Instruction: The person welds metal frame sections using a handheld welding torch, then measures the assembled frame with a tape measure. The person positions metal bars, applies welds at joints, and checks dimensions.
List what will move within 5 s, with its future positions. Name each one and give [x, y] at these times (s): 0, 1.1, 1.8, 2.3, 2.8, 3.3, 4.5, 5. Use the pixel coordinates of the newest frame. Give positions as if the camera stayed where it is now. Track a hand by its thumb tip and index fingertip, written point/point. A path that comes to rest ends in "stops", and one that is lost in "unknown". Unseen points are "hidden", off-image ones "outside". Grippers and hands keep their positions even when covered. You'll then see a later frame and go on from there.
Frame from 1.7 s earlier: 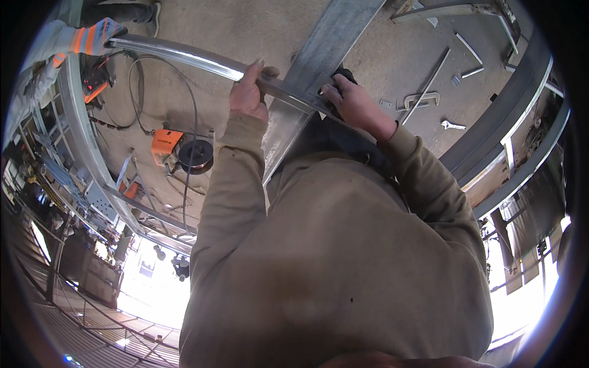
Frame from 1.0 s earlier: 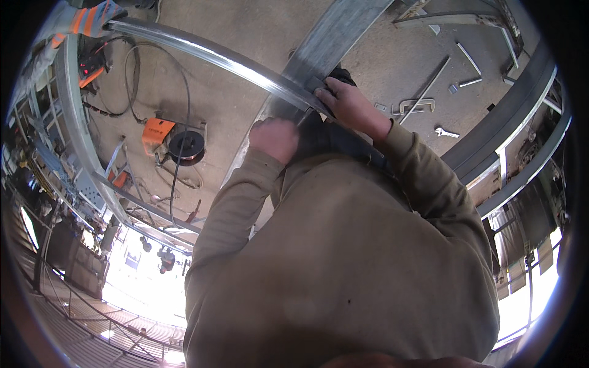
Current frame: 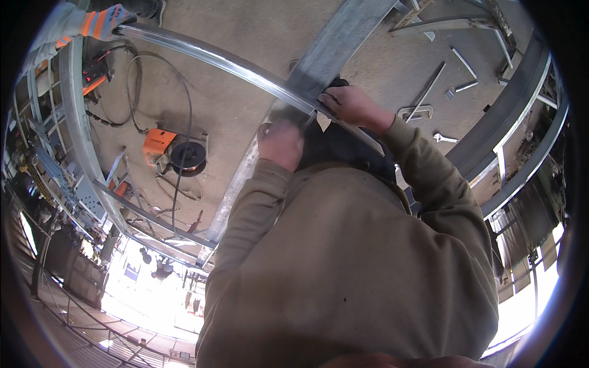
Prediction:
shiny square metal tube: [224, 61] [237, 68] stops
long wide galvanized beam: [281, 120] [289, 116] [287, 123] [284, 124] [281, 121] [282, 120] [269, 144] [272, 143]
left hand: [302, 136]/[294, 135] [299, 138]/[272, 103] [304, 133]/[278, 107] [304, 135]/[278, 108] [295, 135]/[273, 106] [292, 135]/[276, 106] [308, 133]/[298, 128] [309, 130]/[299, 124]
right hand: [321, 101]/[326, 101] [363, 24]/[354, 23] [363, 22]/[354, 21] [390, 16]/[369, 9] [381, 2]/outside [377, 1]/outside [329, 97]/[326, 99] [329, 101]/[327, 105]

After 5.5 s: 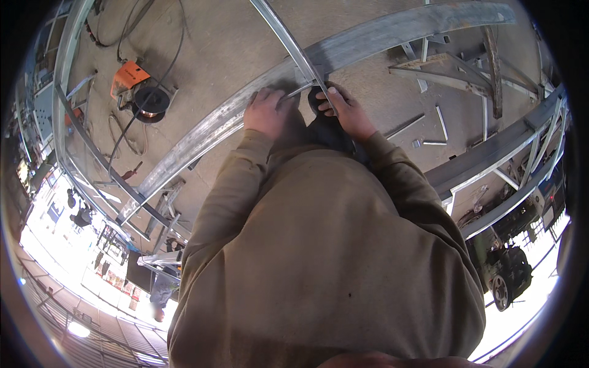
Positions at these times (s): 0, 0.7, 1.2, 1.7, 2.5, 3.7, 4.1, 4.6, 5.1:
red welding torch: [130, 173] [130, 173] [130, 173] [118, 181] [101, 194] [304, 154] [294, 142] stops
shiny square metal tube: [274, 23] [274, 23] [274, 23] [274, 23] [274, 23] [256, 4] outside stops
long wide galvanized beam: [232, 115] [231, 113] [220, 125] stops
left hand: [292, 101]/[282, 93] [292, 104]/[283, 91] [237, 138]/[227, 128] [161, 217]/[164, 216] [104, 180]/[105, 179] [288, 96]/[316, 56] [291, 93]/[316, 54] [293, 94]/[318, 54] [293, 95]/[321, 44]
right hand: [331, 90]/[323, 86] [328, 91]/[320, 87] [337, 92]/[331, 86] [330, 83]/[342, 67] [221, 161]/[229, 145] [307, 178]/[288, 157] [283, 157]/[278, 145] [280, 151]/[278, 144] [279, 151]/[274, 146]

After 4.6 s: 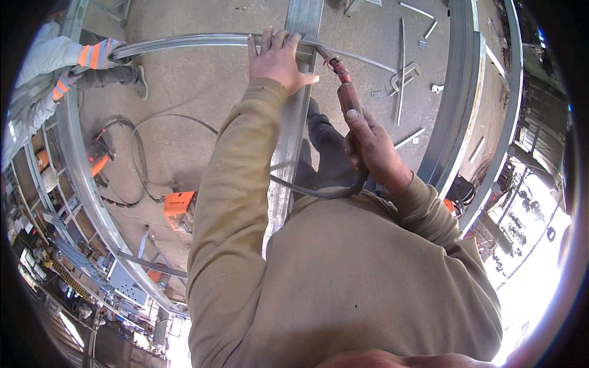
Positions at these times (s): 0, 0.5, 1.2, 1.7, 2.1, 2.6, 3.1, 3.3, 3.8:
left hand: [312, 76]/[294, 32] [313, 77]/[288, 23] stops

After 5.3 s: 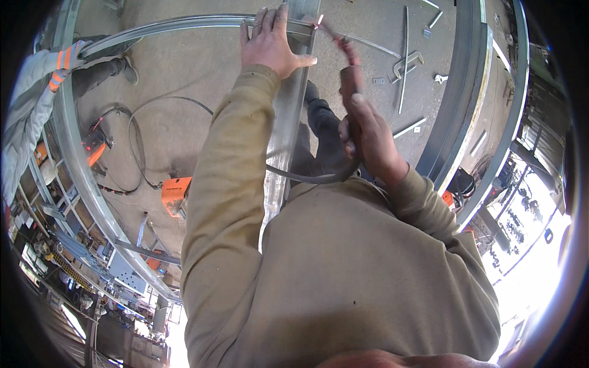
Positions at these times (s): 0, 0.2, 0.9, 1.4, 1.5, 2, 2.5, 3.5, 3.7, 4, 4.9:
red welding torch: [352, 83] [348, 86] [343, 84] [360, 78] [357, 75] [329, 48] [321, 37] [262, 47] [260, 45] [259, 37] [254, 21]
shiny square metal tube: [193, 22] [193, 22] [193, 23] outside stops
left hand: [312, 58]/[283, 3] [312, 59]/[282, 4] [310, 61]/[279, 10] [286, 85]/[251, 55] [272, 119]/[241, 99] [299, 191]/[280, 185] [296, 196]/[280, 188] [288, 205]/[278, 203] [288, 204]/[280, 202] stops
right hand: [359, 97]/[341, 102] [354, 98]/[339, 108] [351, 97]/[336, 106] [371, 101]/[347, 105] [356, 104]/[338, 108] [303, 107]/[297, 99] [272, 132]/[272, 128] [242, 128]/[246, 130] [241, 126]/[243, 121] [239, 109]/[245, 107] [238, 68]/[246, 69]

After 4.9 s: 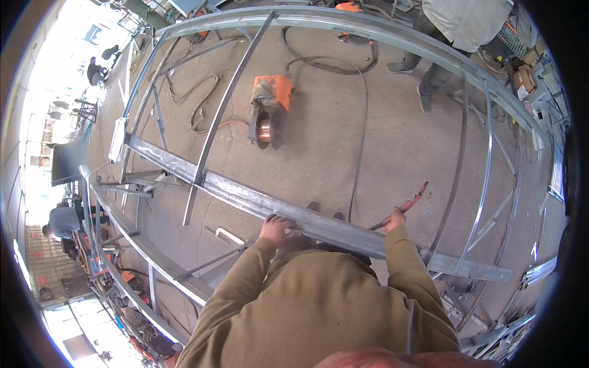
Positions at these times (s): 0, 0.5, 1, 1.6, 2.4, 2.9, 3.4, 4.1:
red welding torch: [408, 205] [404, 206] [394, 195] [389, 199] stops
long wide galvanized beam: [304, 221] [304, 221] [304, 221] [304, 221] [304, 221] [304, 221] [307, 199] [307, 201]
left hand: [299, 235]/[294, 225] [296, 237]/[290, 227] [293, 238]/[288, 227] [292, 235]/[288, 225] [248, 207]/[235, 197] [202, 211]/[202, 208] stops
right hand: [396, 206]/[393, 211] [397, 206]/[394, 209] [406, 195]/[404, 196] [346, 238]/[352, 230] [349, 250]/[350, 243] [350, 250]/[355, 241] [348, 244]/[355, 237] [343, 244]/[353, 237]

